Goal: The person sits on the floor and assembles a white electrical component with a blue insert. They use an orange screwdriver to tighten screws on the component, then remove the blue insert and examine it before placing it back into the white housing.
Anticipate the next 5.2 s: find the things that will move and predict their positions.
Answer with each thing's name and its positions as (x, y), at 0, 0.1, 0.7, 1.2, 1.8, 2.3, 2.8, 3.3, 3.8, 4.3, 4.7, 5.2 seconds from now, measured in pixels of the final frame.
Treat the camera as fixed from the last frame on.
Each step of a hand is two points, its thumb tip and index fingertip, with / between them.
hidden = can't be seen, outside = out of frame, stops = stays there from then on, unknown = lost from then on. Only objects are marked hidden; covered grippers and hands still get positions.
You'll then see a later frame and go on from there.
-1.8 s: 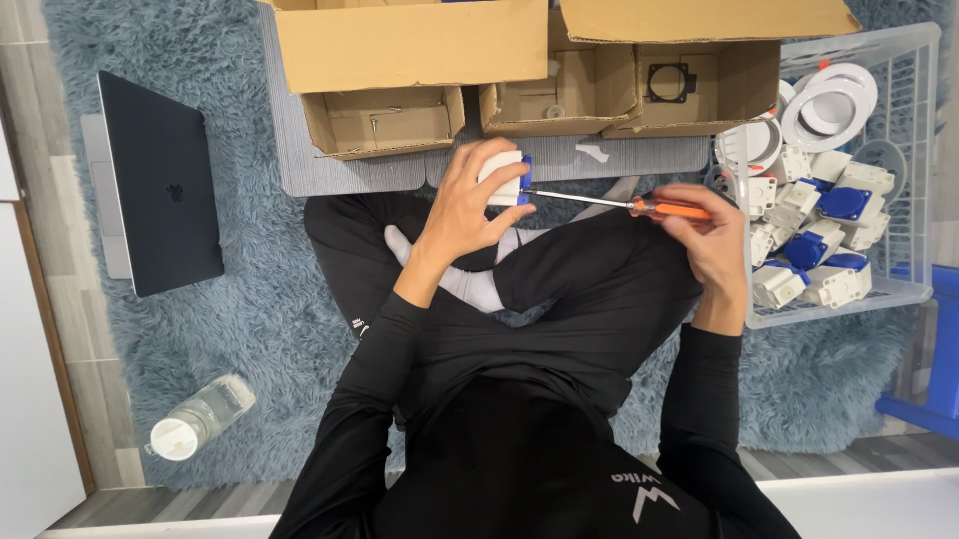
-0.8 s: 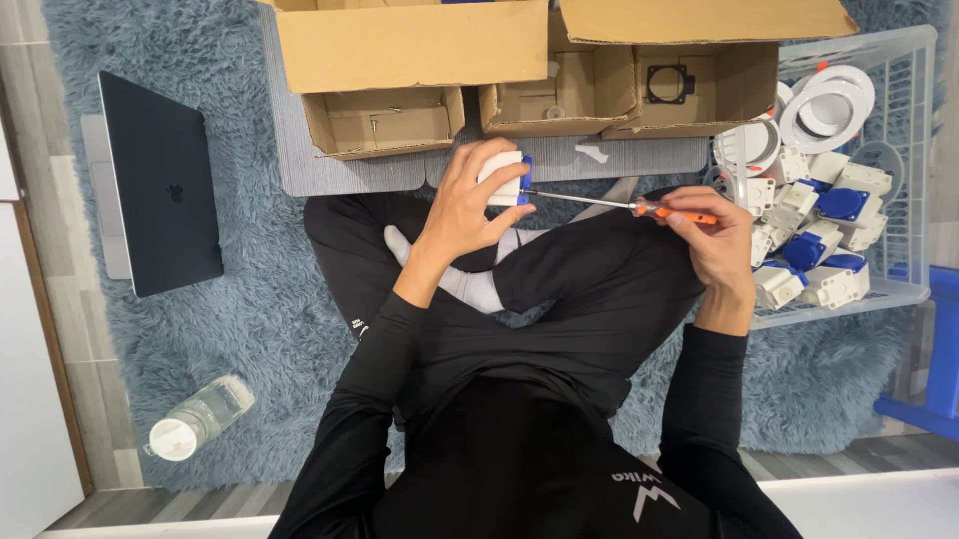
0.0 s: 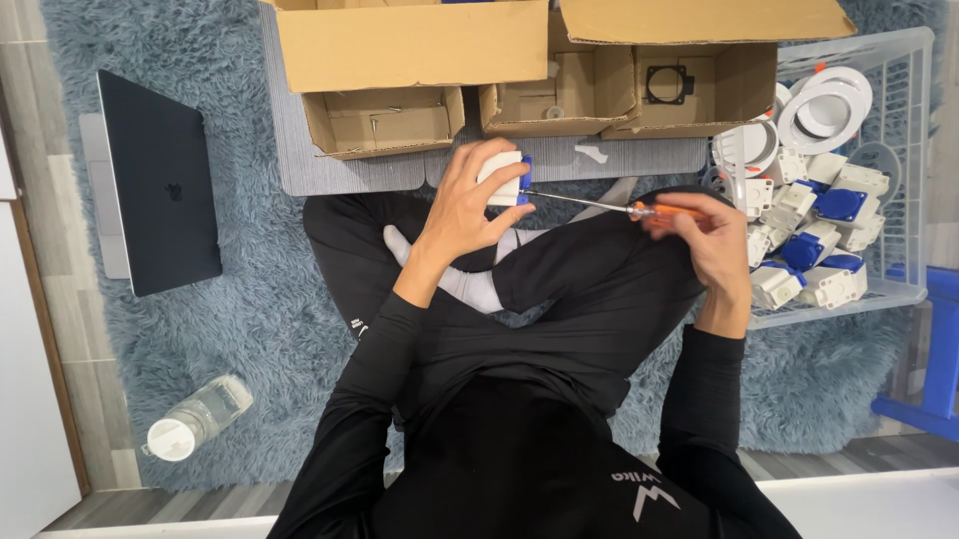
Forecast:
orange-handled screwdriver: (637, 210) (637, 212) (637, 211) (637, 211) (637, 210) (637, 210) (637, 211) (637, 213) (642, 211) (647, 213) (654, 211) (657, 196)
left hand: (532, 205)/(529, 167) (532, 205)/(530, 166) (531, 205)/(534, 167) (523, 197)/(534, 168) (521, 196)/(533, 168) (520, 195)/(532, 169) (519, 195)/(532, 167) (519, 195)/(532, 167) (526, 189)/(533, 158) (525, 194)/(534, 186) (427, 129)/(424, 138) (534, 210)/(504, 152)
right hand: (668, 212)/(665, 196) (677, 204)/(661, 200) (683, 197)/(662, 199) (682, 205)/(663, 195) (673, 216)/(673, 195) (670, 215)/(673, 201) (672, 212)/(669, 201) (675, 209)/(664, 201) (679, 218)/(681, 204) (686, 219)/(687, 206) (697, 221)/(699, 207) (709, 216)/(708, 196)

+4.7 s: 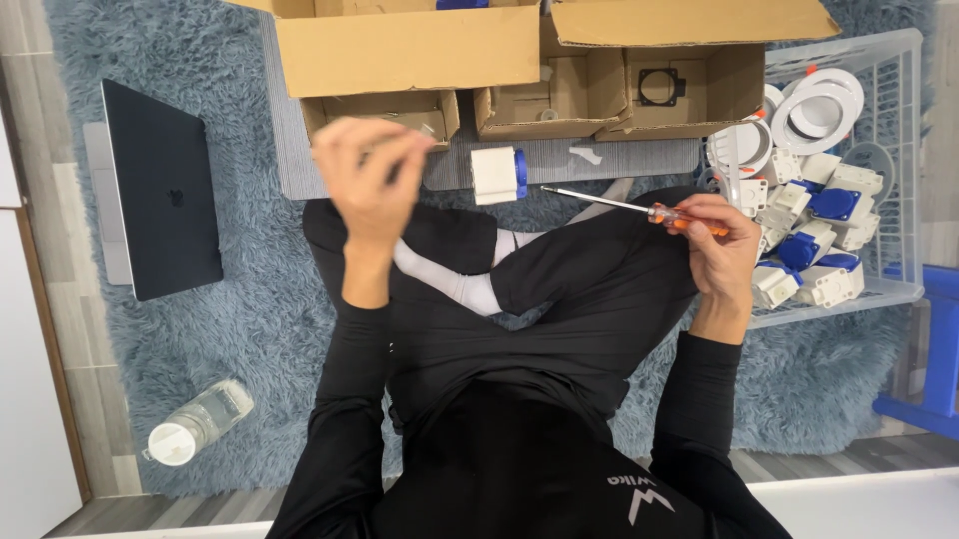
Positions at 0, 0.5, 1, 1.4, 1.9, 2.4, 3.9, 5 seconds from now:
orange-handled screwdriver: (649, 211) (651, 196) (650, 201) (644, 209) (631, 207) (629, 205) (621, 213) (621, 205)
left hand: (422, 130)/(418, 139) (528, 209)/(497, 153) (515, 199)/(501, 155) (499, 188)/(496, 177) (514, 195)/(509, 177) (511, 195)/(518, 177) stops
right hand: (691, 220)/(692, 206) (702, 215)/(701, 196) (717, 214)/(711, 201) (711, 214)/(704, 204) (694, 210)/(689, 200) (690, 206)/(684, 197) (663, 203)/(650, 201) (649, 215)/(658, 192)

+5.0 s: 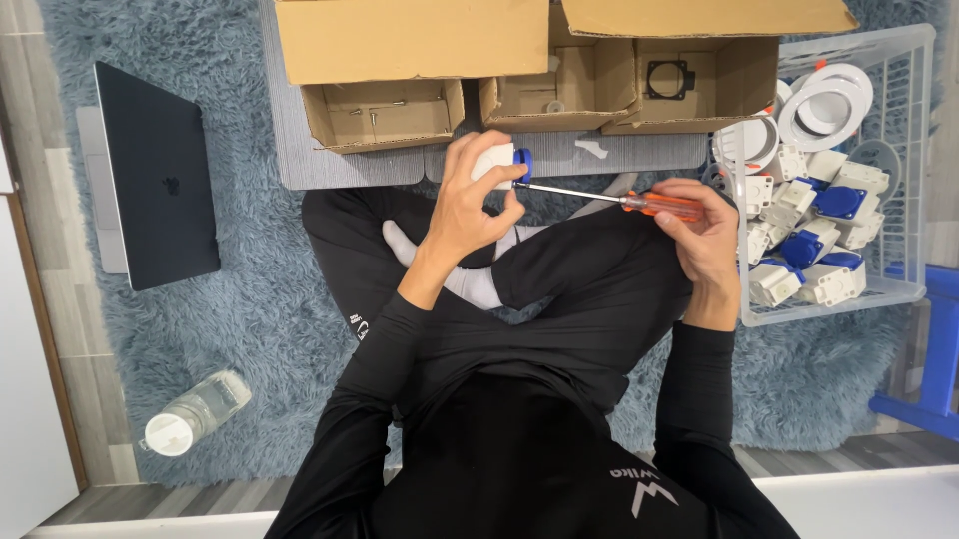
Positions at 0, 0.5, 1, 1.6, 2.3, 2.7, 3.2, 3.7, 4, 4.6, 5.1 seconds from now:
right hand: (655, 211)/(665, 188) (664, 204)/(666, 193) (661, 201)/(658, 193) (665, 194)/(654, 192) (664, 196)/(659, 188) (675, 187)/(651, 188) (667, 196)/(653, 190) (660, 213)/(661, 188) (667, 204)/(669, 194) (670, 212)/(672, 198) (675, 215)/(679, 198)

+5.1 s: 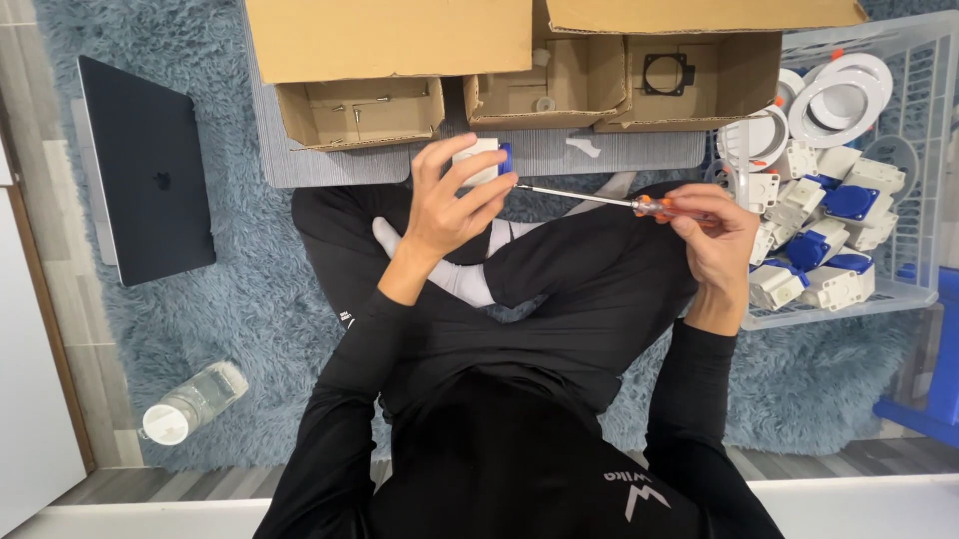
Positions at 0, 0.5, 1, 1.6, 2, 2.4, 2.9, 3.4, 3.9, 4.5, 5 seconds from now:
left hand: (505, 181)/(517, 179) (396, 122)/(382, 126) (501, 176)/(477, 129) (499, 182)/(490, 168) (508, 183)/(505, 167) (509, 181)/(513, 167) stops
right hand: (669, 215)/(675, 197) (689, 221)/(690, 195) (705, 209)/(697, 192) (704, 196)/(695, 182) (696, 192)/(688, 179) (691, 186)/(683, 173) (667, 194)/(668, 179) (674, 177)/(651, 184) (651, 202)/(664, 177) (652, 201)/(668, 177) (653, 193)/(658, 183)

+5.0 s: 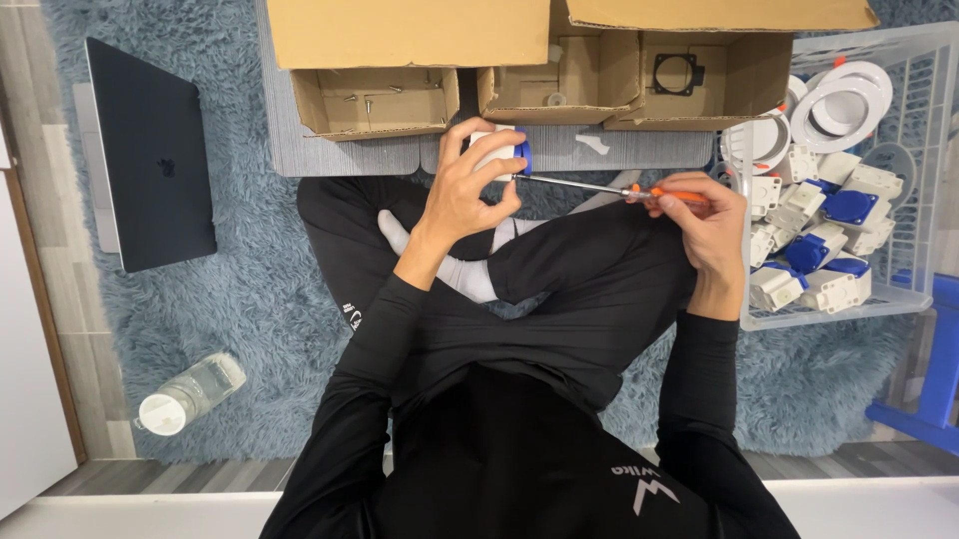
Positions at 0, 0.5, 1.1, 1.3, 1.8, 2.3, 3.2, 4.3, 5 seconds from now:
orange-handled screwdriver: (628, 192) (627, 193) (627, 197) (628, 195) (628, 196) (637, 200) (543, 252) (519, 255) (519, 255)
left hand: (515, 181)/(526, 166) (513, 179)/(525, 167) (514, 179)/(524, 167) (514, 179)/(524, 167) (516, 177)/(525, 166) (523, 173)/(529, 158) (393, 108)/(378, 123) (510, 182)/(508, 156) (505, 178)/(507, 160)
right hand: (659, 194)/(664, 185) (669, 188)/(664, 180) (671, 187)/(663, 182) (663, 200)/(667, 189) (673, 199)/(668, 190) (685, 206)/(680, 194) (567, 253)/(560, 242) (517, 188)/(523, 127) (524, 190)/(540, 135)

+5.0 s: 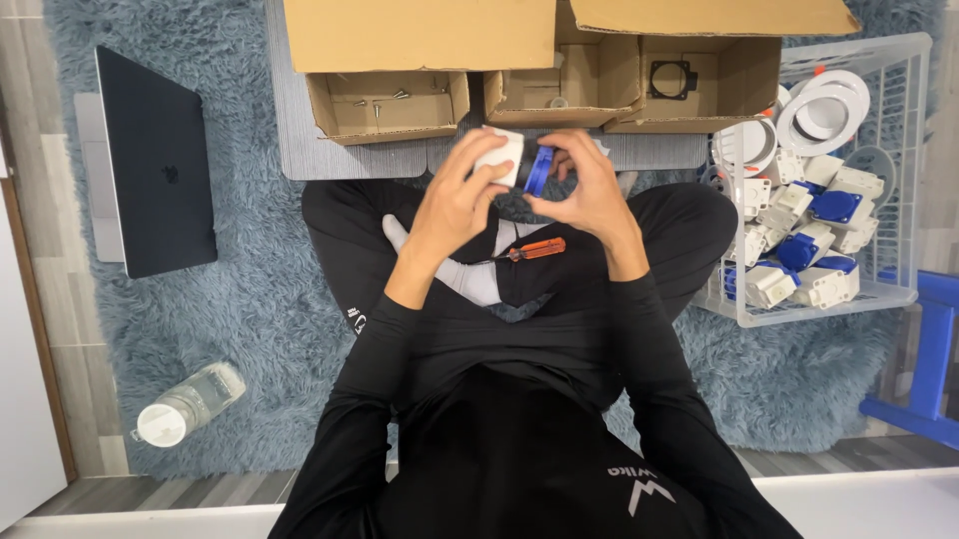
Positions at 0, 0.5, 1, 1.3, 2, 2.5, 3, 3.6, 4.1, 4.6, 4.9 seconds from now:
blue and black socket insert: (539, 171) (547, 197) (508, 219) (473, 225) (447, 226) (473, 228) (482, 234) (467, 226) (483, 230) (473, 224) (470, 222)
orange-handled screwdriver: (524, 252) (524, 252) (524, 252) (520, 255) (553, 238) (560, 238) (582, 241) (573, 247) (582, 245) (572, 250) (571, 251)
left hand: (509, 182)/(512, 163) (515, 193)/(511, 179) (527, 242)/(503, 190) (487, 241)/(476, 192) (478, 228)/(462, 203) (494, 228)/(492, 207) (500, 240)/(502, 222) (480, 222)/(484, 209) (494, 237)/(499, 214) (484, 220)/(489, 208) (484, 221)/(486, 206)
right hand: (527, 194)/(542, 140) (535, 222)/(559, 165) (515, 243)/(537, 196) (497, 269)/(504, 253) (556, 247)/(539, 233) (567, 241)/(550, 228) (579, 235)/(546, 230) (566, 240)/(542, 231) (567, 238)/(538, 229) (553, 241)/(534, 231) (551, 240)/(534, 232)

